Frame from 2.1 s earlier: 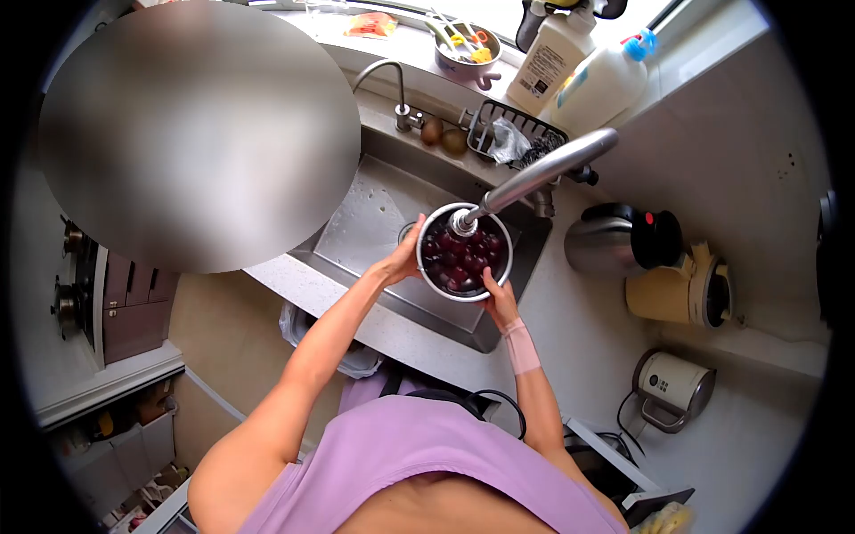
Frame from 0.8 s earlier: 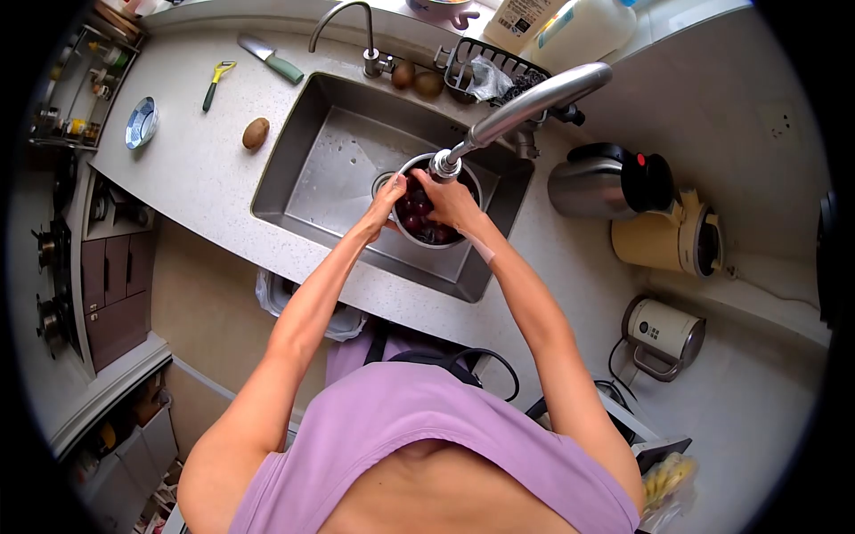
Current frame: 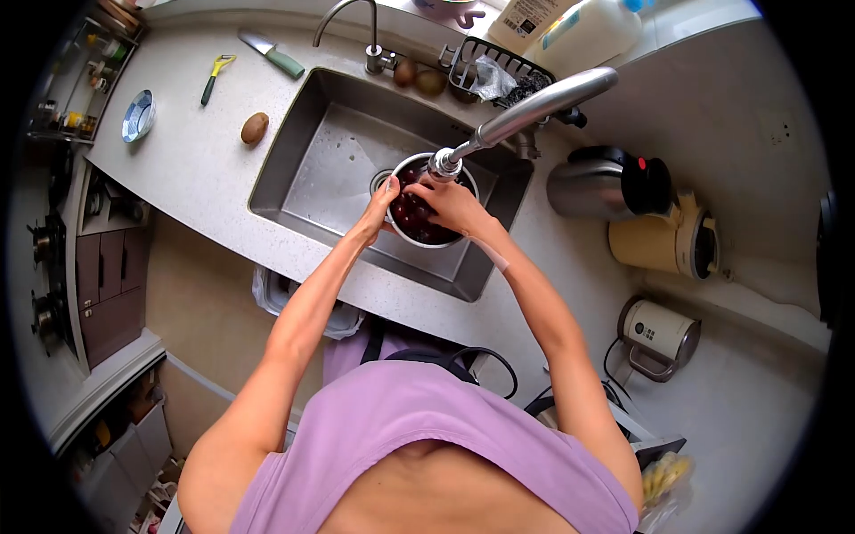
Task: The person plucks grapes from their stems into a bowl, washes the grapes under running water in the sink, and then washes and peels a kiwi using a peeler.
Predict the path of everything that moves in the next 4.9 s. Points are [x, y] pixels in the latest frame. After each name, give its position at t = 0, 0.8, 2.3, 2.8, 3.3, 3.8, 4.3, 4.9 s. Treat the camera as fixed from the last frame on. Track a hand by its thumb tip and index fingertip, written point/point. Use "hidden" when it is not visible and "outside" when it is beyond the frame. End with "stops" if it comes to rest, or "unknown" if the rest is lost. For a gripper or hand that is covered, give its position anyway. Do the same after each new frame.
metal bowl of grapes: [432, 200] [438, 198] [432, 191] [431, 192] [434, 198] [430, 199] [426, 202] [396, 189]
left hand: [396, 175]/[406, 177] [405, 173]/[416, 177] [395, 168]/[407, 171] [393, 166]/[407, 172] [399, 171]/[412, 178] [399, 169]/[412, 177] [430, 160]/[420, 171] [418, 157]/[391, 155]
right hand: [426, 228]/[409, 187] [428, 226]/[430, 174] [420, 217]/[408, 172] [420, 209]/[412, 163] [422, 209]/[411, 173] [435, 210]/[420, 181] [419, 181]/[423, 169] [408, 169]/[406, 168]

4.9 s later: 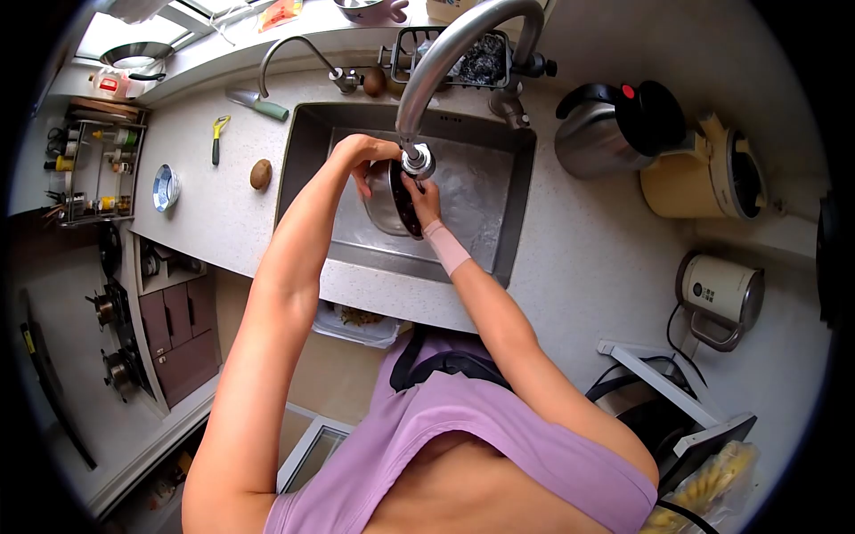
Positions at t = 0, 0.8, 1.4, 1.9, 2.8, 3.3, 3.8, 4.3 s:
metal bowl of grapes: [394, 198] [426, 176] [444, 183] [425, 190] [420, 196] [424, 195] [429, 196] [431, 192]
left hand: [402, 163]/[383, 167] [385, 172]/[402, 170] [404, 170]/[417, 170] [454, 194]/[449, 169] [453, 204]/[435, 176] [450, 212]/[431, 175] [451, 207]/[445, 174] [464, 208]/[459, 174]
right hand: [400, 176]/[402, 175] [500, 167]/[489, 156] [468, 185]/[454, 190] [461, 186]/[446, 190] [452, 193]/[449, 187] [460, 194]/[455, 188] [465, 197]/[458, 193] [467, 195]/[452, 195]

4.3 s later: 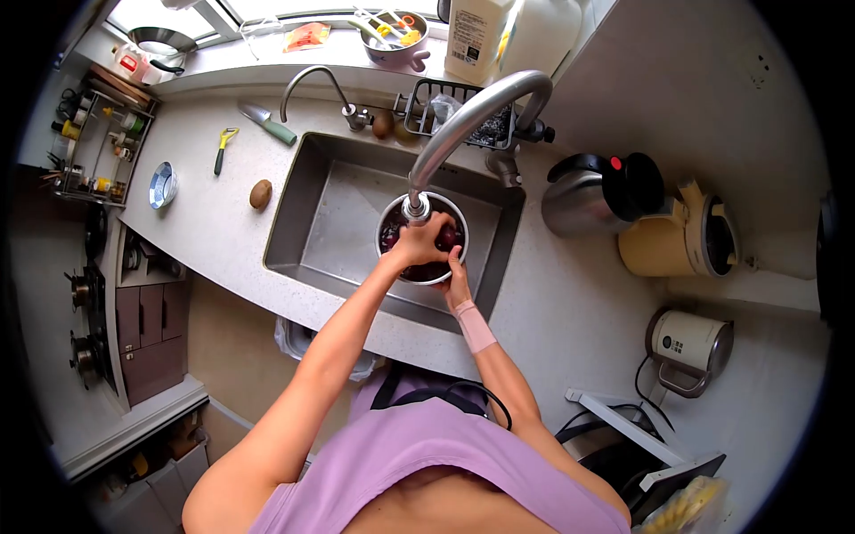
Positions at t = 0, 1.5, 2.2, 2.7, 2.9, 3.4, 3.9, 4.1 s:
metal bowl of grapes: [422, 238] [434, 243] [440, 241] [431, 237] [431, 241] [427, 241] [423, 238] [425, 245]
left hand: [452, 256]/[451, 223] [408, 238]/[394, 221] [399, 227]/[417, 230] [390, 227]/[406, 229] [389, 228]/[407, 231] stops
right hand: [456, 245]/[441, 242] [471, 251]/[450, 249] [421, 265]/[420, 226] [423, 261]/[410, 226] [422, 262]/[405, 228] [426, 256]/[408, 246] [473, 180]/[521, 170] [477, 202]/[508, 180]

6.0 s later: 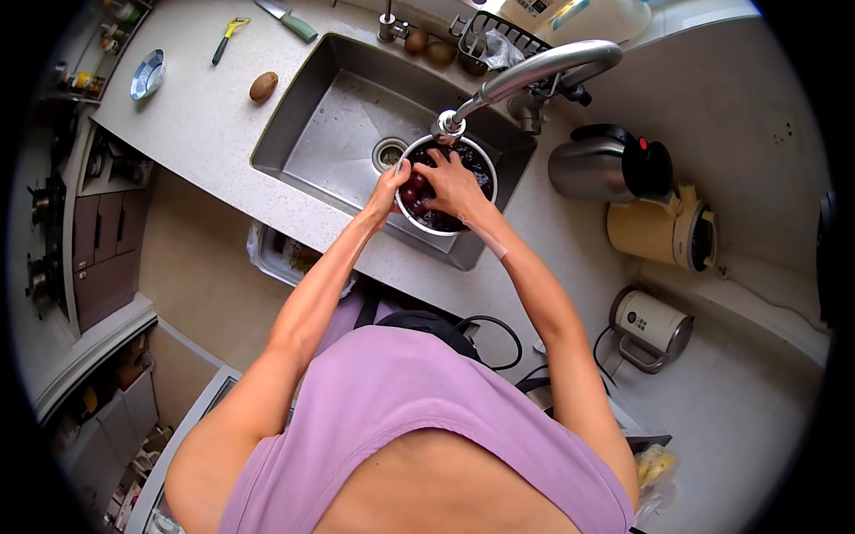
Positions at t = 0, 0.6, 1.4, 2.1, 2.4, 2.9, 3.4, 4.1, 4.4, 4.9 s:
metal bowl of grapes: [446, 184] [438, 186] [415, 190] [398, 185] [391, 177] [389, 167] [381, 165] [370, 151] [371, 148] [365, 145]
left hand: [408, 157]/[420, 168] [400, 160]/[411, 164] [391, 153]/[394, 166] [407, 143]/[393, 144] [418, 136]/[399, 131] [435, 133]/[401, 109] [438, 127]/[402, 115] [446, 119]/[400, 115] [448, 113]/[400, 111] [438, 108]/[391, 83]
right hand: [429, 205]/[416, 163] [424, 202]/[419, 152] [400, 194]/[407, 152] [387, 182]/[404, 147] [387, 169]/[404, 138] [385, 156]/[402, 130] [366, 167]/[384, 133] [358, 149]/[383, 113] [359, 142]/[386, 104] [362, 135]/[382, 105]

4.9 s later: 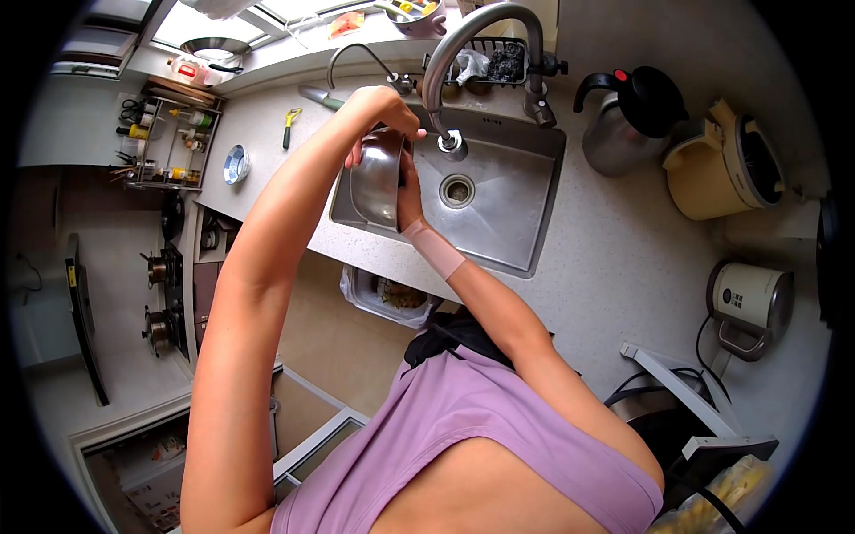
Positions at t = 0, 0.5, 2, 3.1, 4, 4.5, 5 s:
metal bowl of grapes: [378, 180] [383, 182] [388, 189] [379, 222] [352, 245] [355, 229] [355, 223]
single red grape: hidden hidden hidden [515, 228] [514, 216] [434, 160] hidden
left hand: [417, 134]/[386, 128] [420, 143]/[399, 136] [423, 149]/[405, 144] [374, 246]/[378, 233] [339, 270]/[347, 261] [340, 254]/[353, 244] [341, 247]/[354, 237]
right hand: [373, 173]/[384, 147] [373, 173]/[383, 149] [364, 182]/[369, 153] [533, 107]/[552, 112] [524, 235]/[526, 231] [466, 165]/[465, 160] [528, 130]/[548, 123]

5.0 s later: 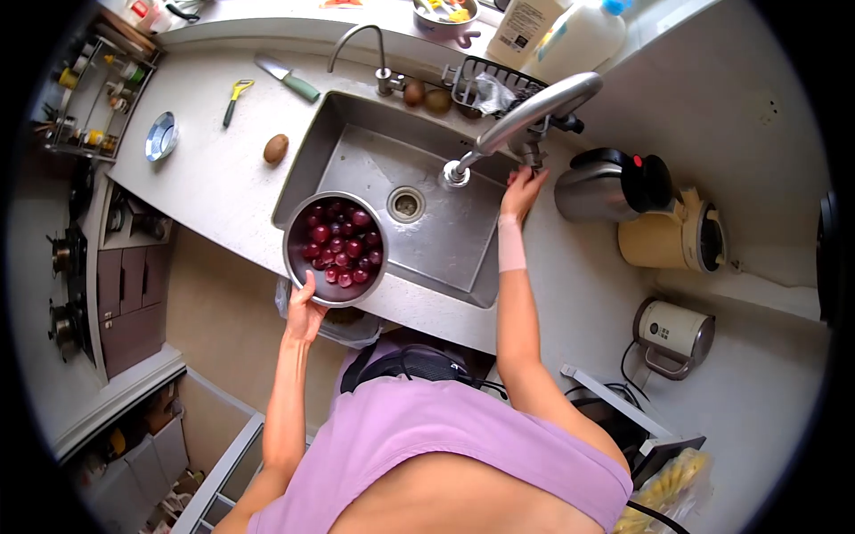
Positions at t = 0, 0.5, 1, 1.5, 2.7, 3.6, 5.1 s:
metal bowl of grapes: [335, 248] [347, 251] [347, 251] [212, 223] [315, 77] [304, 70] [304, 70]
green-handled knife: [287, 77] [287, 77] [287, 77] [287, 77] [235, 63] [245, 69] [245, 69]
left hand: [307, 271]/[317, 257] [317, 273]/[328, 258] [307, 271]/[315, 253] [186, 246]/[203, 233] [289, 84]/[295, 84] [255, 167]/[258, 154] [420, 89]/[417, 82]
right hand: [517, 169]/[534, 165] [437, 222]/[438, 218] [391, 258]/[386, 234] [333, 163]/[337, 148] [258, 76]/[260, 69] [373, 223]/[382, 219] [420, 267]/[423, 262]

